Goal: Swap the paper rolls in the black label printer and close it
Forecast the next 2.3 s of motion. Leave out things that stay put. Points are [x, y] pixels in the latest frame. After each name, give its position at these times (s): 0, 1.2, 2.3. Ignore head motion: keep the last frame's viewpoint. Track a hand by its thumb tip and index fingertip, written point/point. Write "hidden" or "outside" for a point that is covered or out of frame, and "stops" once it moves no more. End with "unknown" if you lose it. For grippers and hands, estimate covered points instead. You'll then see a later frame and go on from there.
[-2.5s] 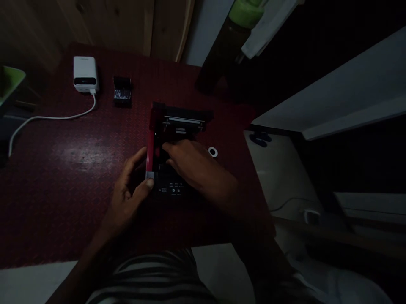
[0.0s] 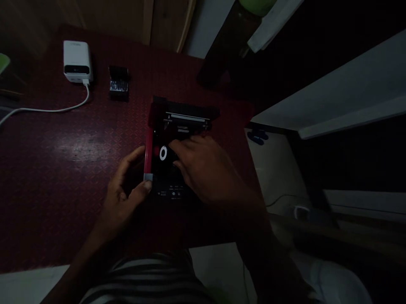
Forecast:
left hand: [152, 176]/[145, 148] [150, 118]/[150, 104] [149, 164]/[147, 143]
right hand: [179, 155]/[167, 156] [185, 176]/[173, 183] [196, 187]/[188, 174]

